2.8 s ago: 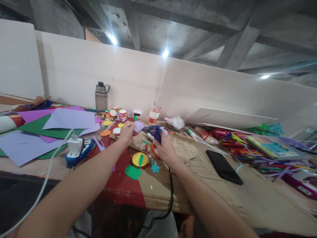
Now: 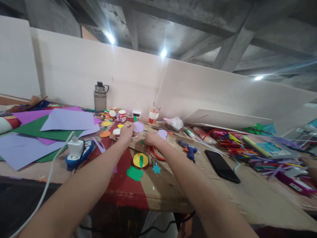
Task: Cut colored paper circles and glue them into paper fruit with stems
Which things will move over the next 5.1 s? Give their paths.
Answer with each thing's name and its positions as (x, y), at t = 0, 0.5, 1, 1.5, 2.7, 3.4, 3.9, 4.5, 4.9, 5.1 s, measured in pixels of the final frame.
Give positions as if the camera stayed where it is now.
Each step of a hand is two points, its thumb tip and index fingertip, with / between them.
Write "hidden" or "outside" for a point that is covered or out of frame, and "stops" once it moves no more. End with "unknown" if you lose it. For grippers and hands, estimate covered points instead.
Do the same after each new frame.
left hand: (136, 125)/(135, 127) (138, 126)/(136, 127) (140, 127)/(138, 127) stops

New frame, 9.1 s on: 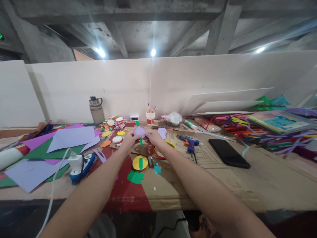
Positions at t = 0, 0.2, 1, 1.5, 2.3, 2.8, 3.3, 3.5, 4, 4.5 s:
purple-topped round paper craft with green stem: (139, 132) (139, 132) (139, 132) (140, 131) (140, 131) (139, 131) (140, 132) (140, 132) (137, 131) (132, 131)
green paper stem strip: (141, 141) (141, 142) (141, 141) (142, 140) (142, 139) (142, 139) (142, 139) (143, 139) (139, 138) (135, 138)
left hand: (142, 136)/(141, 133) (142, 136)/(141, 133) (140, 137)/(140, 135) (142, 134)/(141, 132) (131, 130)/(129, 134) (138, 128)/(138, 131) (138, 127)/(139, 131) (138, 127)/(140, 132) (135, 126)/(135, 131) (129, 127)/(130, 130)

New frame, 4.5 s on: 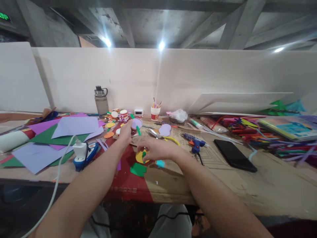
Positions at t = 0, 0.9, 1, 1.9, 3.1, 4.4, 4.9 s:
yellow paper circle with red rim: (142, 157) (141, 157) (142, 157) (143, 156) (143, 139) (140, 147) (144, 138)
right hand: (146, 159)/(138, 154) (147, 163)/(147, 161) (147, 159)/(146, 160) (140, 150)/(139, 146) (144, 147)/(139, 137) (144, 152)/(136, 142) (147, 143)/(140, 133)

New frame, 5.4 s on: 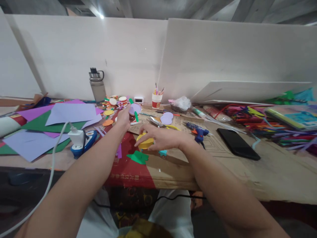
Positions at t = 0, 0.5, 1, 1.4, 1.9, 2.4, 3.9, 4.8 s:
purple-topped round paper craft with green stem: (135, 110) (138, 112) (143, 114) (143, 115) (144, 113) (145, 109) (147, 108) (145, 113)
green paper stem strip: (137, 116) (138, 118) (144, 122) (144, 123) (144, 121) (147, 118) hidden (147, 118)
yellow paper circle with red rim: (145, 141) (149, 120) (154, 110) (153, 110) (152, 108) (152, 109) (152, 107) (147, 107)
left hand: (131, 103)/(132, 107) (135, 104)/(135, 109) (142, 107)/(142, 113) (141, 107)/(143, 111) (142, 107)/(144, 108) (144, 106)/(146, 105) (147, 108)/(147, 101) (140, 102)/(149, 105)
right hand: (149, 149)/(136, 145) (147, 127)/(144, 113) (151, 115)/(150, 106) (154, 107)/(153, 109) (150, 115)/(152, 104) (149, 113)/(152, 107) (148, 115)/(151, 102) (158, 104)/(152, 110)

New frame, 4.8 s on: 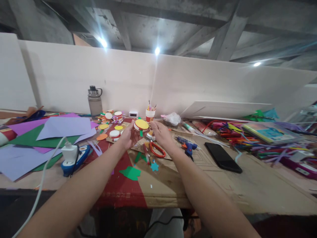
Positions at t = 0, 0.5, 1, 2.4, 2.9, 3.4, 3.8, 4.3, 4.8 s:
green paper stem strip: (141, 134) (146, 138) (139, 135) hidden hidden hidden (148, 137) (146, 136) (149, 138)
yellow paper circle with red rim: (142, 124) (145, 125) (148, 126) (146, 125) (144, 125) (145, 124) (146, 126) (145, 125) (147, 127)
left hand: (135, 119)/(143, 122) (139, 121)/(144, 122) (137, 121)/(142, 124) (139, 122)/(143, 120) (139, 124)/(140, 116) (141, 127)/(142, 116) (142, 124)/(145, 121) (138, 121)/(145, 122) (141, 123)/(148, 123)
right hand: (151, 122)/(146, 126) (144, 128)/(146, 123) (149, 133)/(143, 120) (146, 133)/(145, 114) (143, 134)/(144, 114) (143, 130)/(144, 117) (147, 125)/(146, 123) (154, 118)/(148, 123) (146, 126)/(147, 119)

